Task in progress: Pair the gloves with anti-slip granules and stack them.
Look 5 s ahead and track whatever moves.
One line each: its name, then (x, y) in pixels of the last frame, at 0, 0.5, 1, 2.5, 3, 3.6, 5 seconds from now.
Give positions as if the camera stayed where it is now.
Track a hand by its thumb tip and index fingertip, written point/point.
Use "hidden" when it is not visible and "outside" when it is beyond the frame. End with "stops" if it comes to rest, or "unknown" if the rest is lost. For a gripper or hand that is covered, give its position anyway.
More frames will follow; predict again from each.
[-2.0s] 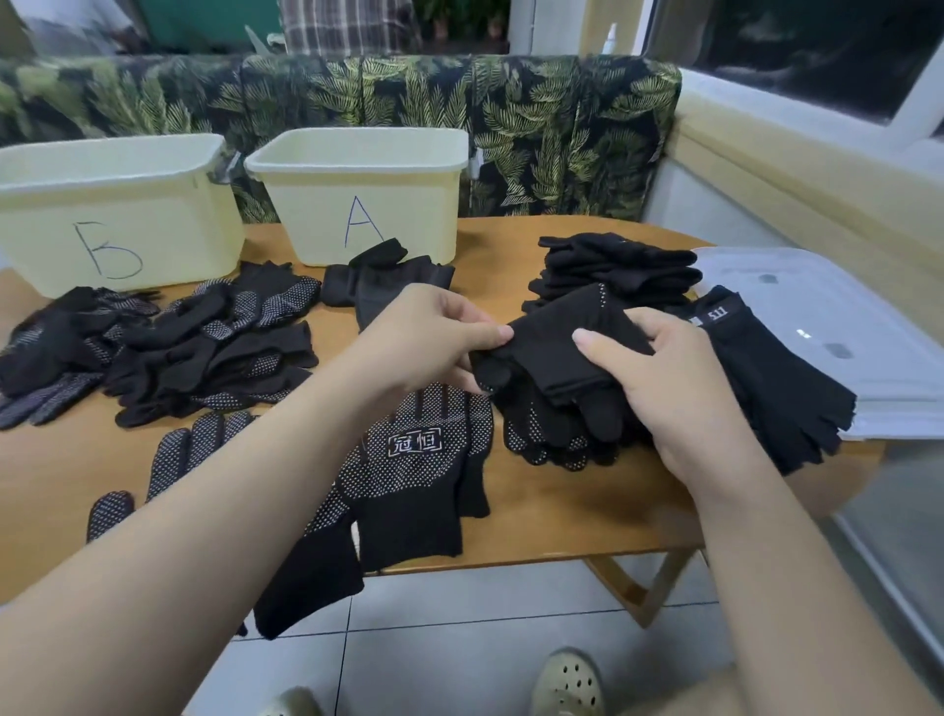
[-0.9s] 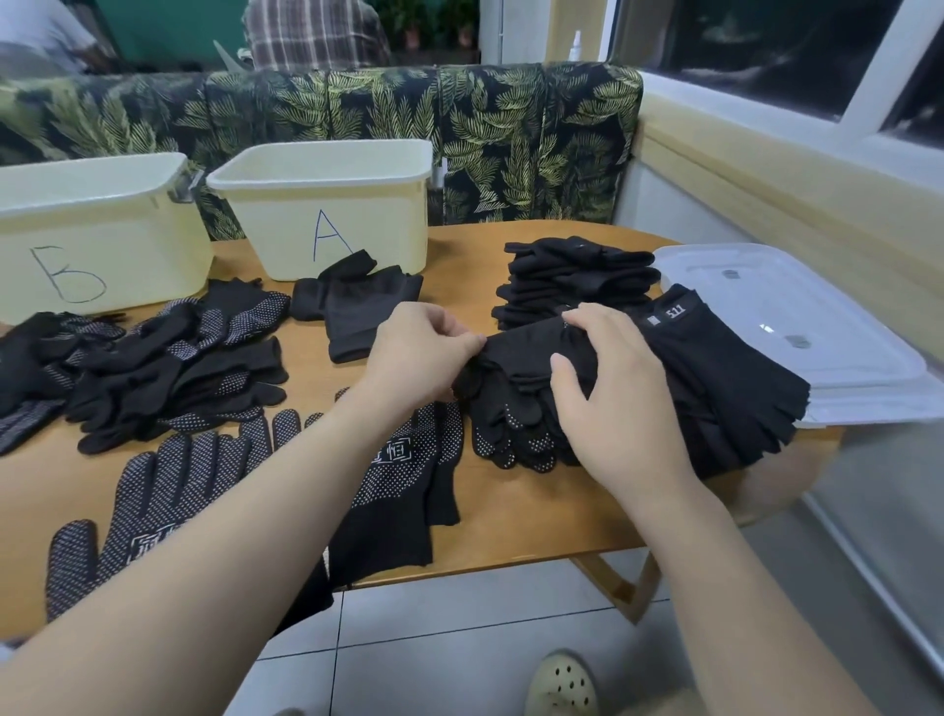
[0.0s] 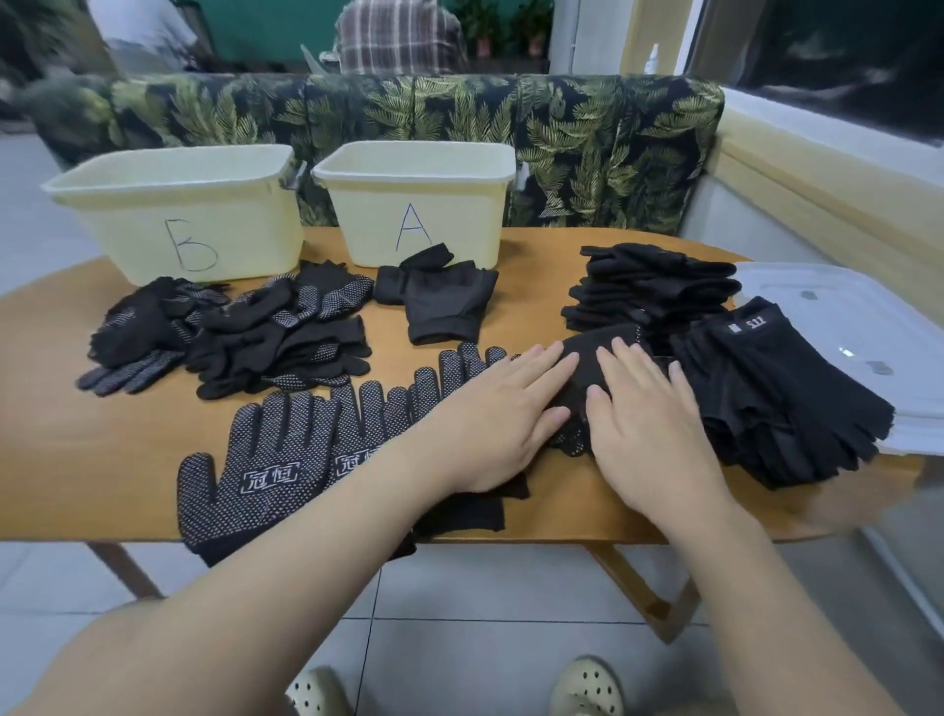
folded pair of black dotted gloves: (593, 369) (570, 374) stops
black glove with white anti-slip dots: (265, 347) (265, 347) (251, 344) (322, 209) (298, 317) (241, 328) (235, 441)
left hand: (560, 406)/(566, 348) (267, 419)/(265, 371) (212, 402)/(193, 350) (228, 245)/(241, 219) (237, 306)/(247, 267) (199, 294)/(210, 280) (149, 419)/(174, 417)
right hand: (598, 384)/(603, 342) (358, 383)/(344, 354) (273, 345)/(265, 318) (292, 110)/(334, 132) (268, 218)/(287, 223) (269, 270)/(271, 258) (244, 417)/(240, 405)

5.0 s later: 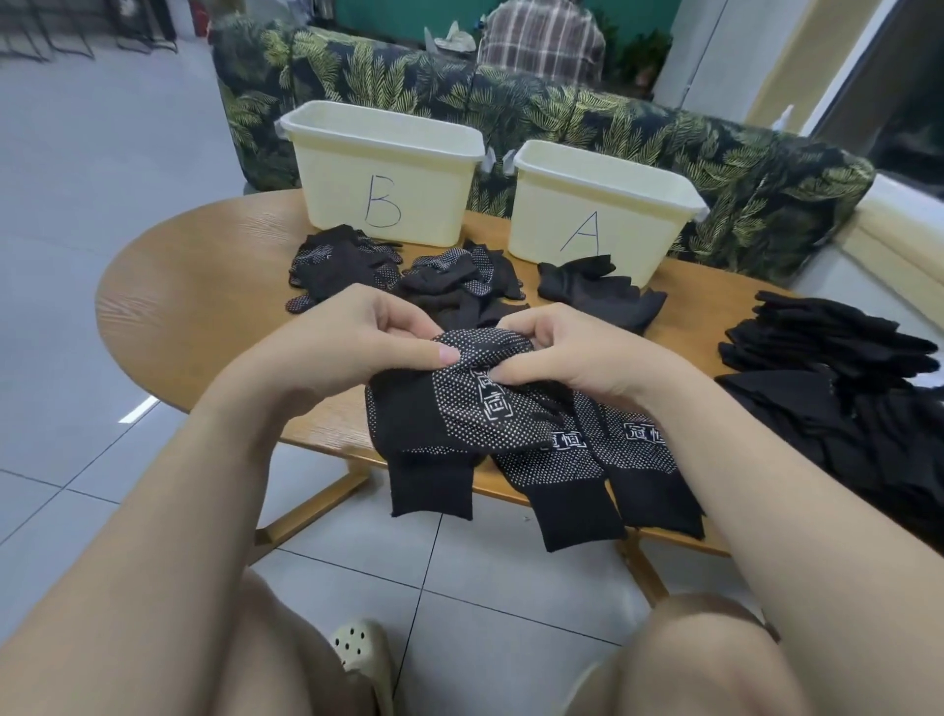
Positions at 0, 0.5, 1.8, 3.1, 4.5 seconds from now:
black glove with white anti-slip dots: (472, 396) (390, 390) (303, 373) (298, 401) (298, 401)
black glove with white anti-slip dots: (339, 266) (339, 266) (339, 266) (331, 263) (527, 340)
left hand: (461, 359)/(456, 362) (342, 369)/(316, 380) (305, 375)/(312, 338) (433, 409)/(432, 348) (505, 252)/(514, 249)
right hand: (495, 376)/(482, 364) (419, 367)/(417, 346) (394, 407)/(398, 371) (351, 273)/(344, 260) (526, 382)/(518, 366)

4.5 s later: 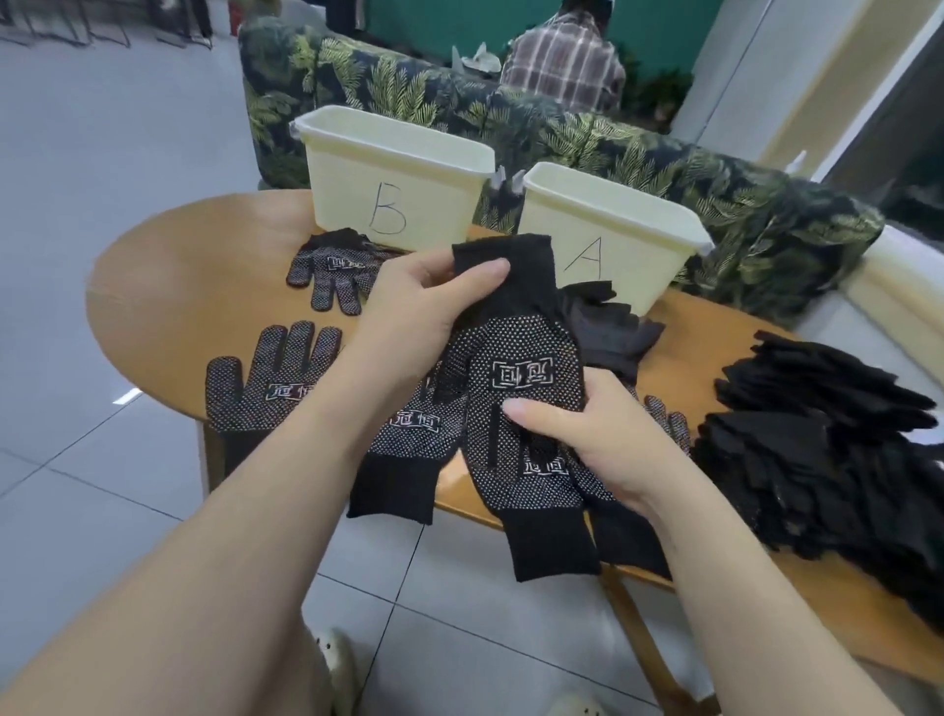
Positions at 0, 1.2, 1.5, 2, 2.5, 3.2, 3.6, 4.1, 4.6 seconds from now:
black glove with white anti-slip dots: (513, 362) (270, 232) (275, 221) (288, 265) (266, 294) (258, 399) (258, 407) (265, 388) (262, 375)
left hand: (497, 271)/(507, 269) (275, 148)/(270, 154) (281, 141)/(272, 149) (282, 205)/(284, 205) (258, 246)/(267, 243) (243, 482)/(254, 454) (236, 465)/(244, 434) (269, 426)/(274, 364) (304, 366)/(312, 318)
right hand: (509, 404)/(503, 387) (299, 204)/(294, 191) (305, 174)/(302, 166) (321, 224)/(315, 213) (309, 262)/(308, 266) (325, 430)/(312, 428) (339, 432)/(317, 429) (312, 415)/(321, 351) (325, 419)/(325, 367)

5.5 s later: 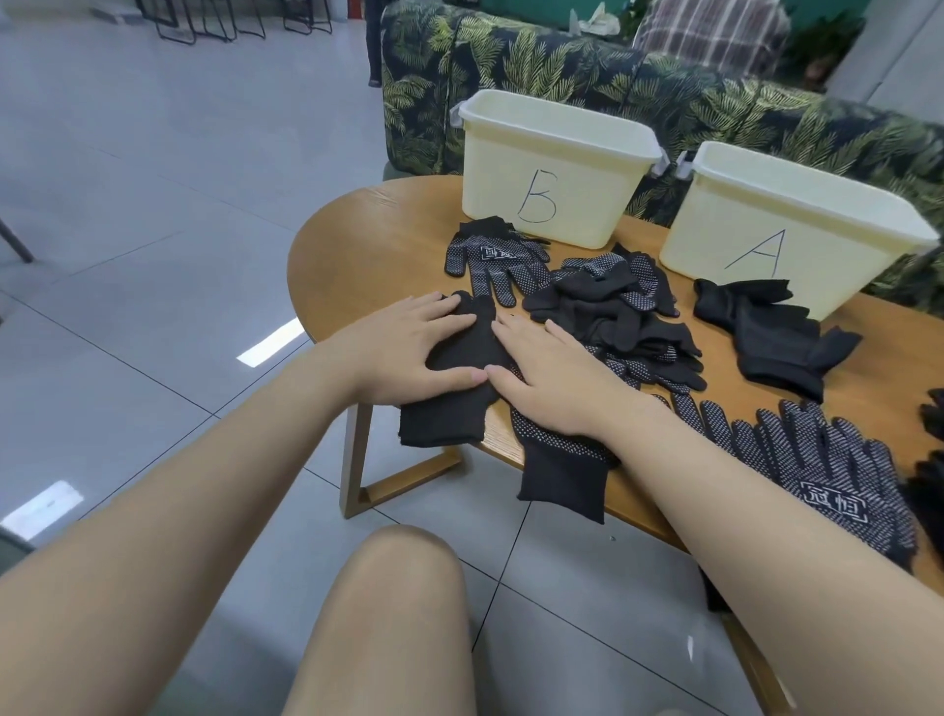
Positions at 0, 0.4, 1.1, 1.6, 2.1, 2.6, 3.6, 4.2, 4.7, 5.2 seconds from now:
black glove with white anti-slip dots: (453, 376) (455, 374) (457, 360) (446, 364) (459, 378) (459, 358) (473, 358) (472, 357) (465, 362) (454, 388)
black glove with white anti-slip dots: (457, 366) (460, 364) (460, 351) (447, 357) (459, 371) (458, 352) (473, 352) (472, 350) (466, 356) (454, 382)
left hand: (487, 374)/(475, 313) (486, 378)/(465, 303) (470, 376)/(460, 311) (425, 427)/(433, 381) (437, 387)/(447, 391) (439, 344)/(418, 365) (461, 366)/(467, 343) (460, 378)/(470, 330) (457, 369)/(449, 347) (434, 385)/(431, 365)
right hand: (488, 364)/(493, 317) (489, 357)/(483, 304) (521, 350)/(510, 298) (465, 448)/(459, 373) (482, 398)/(478, 403) (482, 336)/(498, 353) (478, 350)/(493, 349) (496, 367)/(491, 374) (505, 381)/(509, 394) (471, 364)/(490, 387)

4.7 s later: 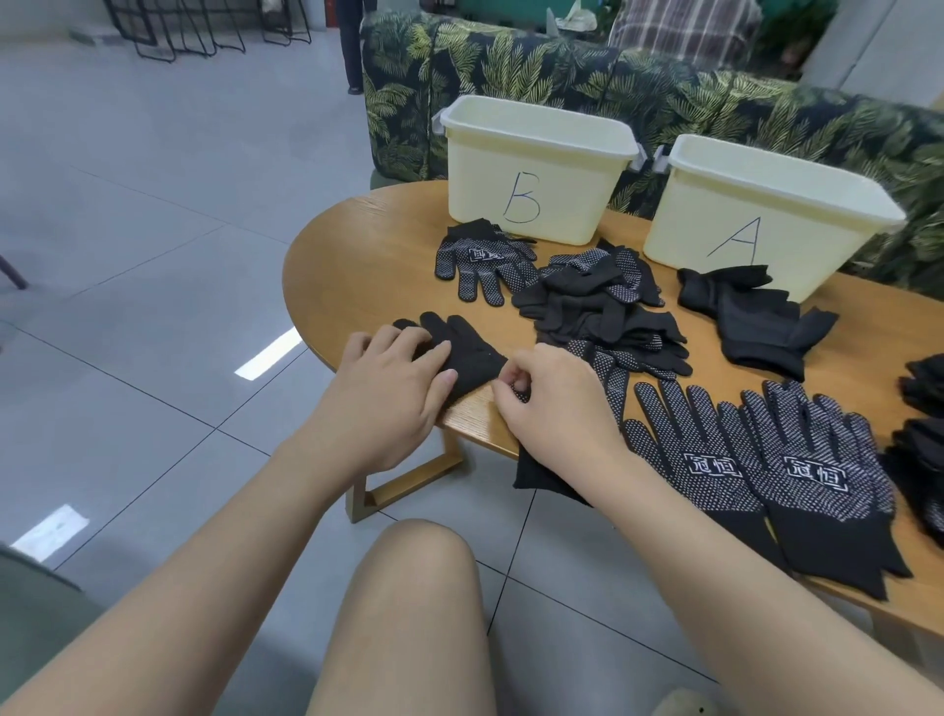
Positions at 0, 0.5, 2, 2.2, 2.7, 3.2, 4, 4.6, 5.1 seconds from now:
black glove with white anti-slip dots: (459, 362) (449, 387) (813, 465) (923, 494) outside outside outside outside outside
black glove with white anti-slip dots: (459, 356) (450, 381) (814, 456) (926, 485) outside outside outside outside outside
left hand: (450, 368)/(442, 348) (430, 385)/(426, 366) (847, 405)/(800, 390) outside/(918, 438) outside outside outside/(932, 398) outside outside
right hand: (498, 377)/(502, 389) (464, 363)/(484, 384) (830, 450)/(819, 404) (941, 483)/(941, 439) outside outside outside outside outside

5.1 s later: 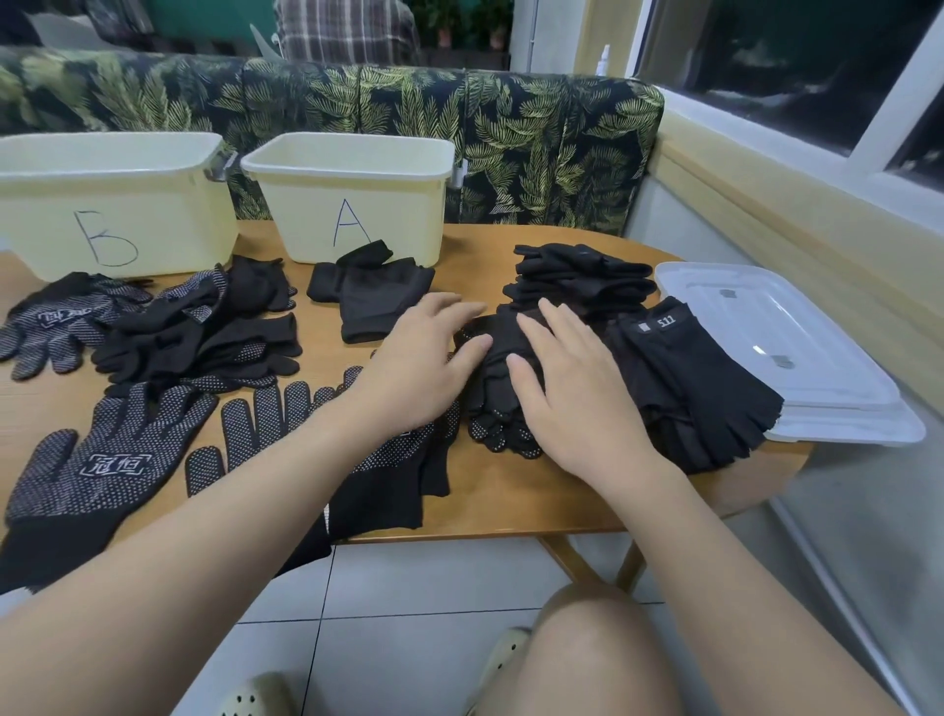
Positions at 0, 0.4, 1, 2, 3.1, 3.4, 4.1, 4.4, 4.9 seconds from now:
black glove with white anti-slip dots: (499, 354) (514, 366) (495, 357) stops
black glove with white anti-slip dots: (499, 350) (514, 362) (494, 353) stops
black glove with white anti-slip dots: (165, 340) (165, 340) (165, 340) (193, 321) (203, 292) (194, 263) (240, 319) (240, 308) (249, 326)
left hand: (486, 334)/(480, 301) (495, 371)/(499, 324) (321, 397)/(332, 351) (159, 324)/(159, 307) (88, 254)/(87, 261) (131, 276)/(140, 251) (214, 296)/(221, 298) (202, 277)/(217, 282) (193, 298)/(219, 314)
right hand: (516, 354)/(523, 310) (521, 372)/(528, 330) (464, 361)/(477, 315) (196, 322)/(197, 292) (236, 250)/(223, 252) (229, 221)/(214, 223) (252, 286)/(240, 275) (231, 298)/(278, 302) (268, 292)/(267, 299)

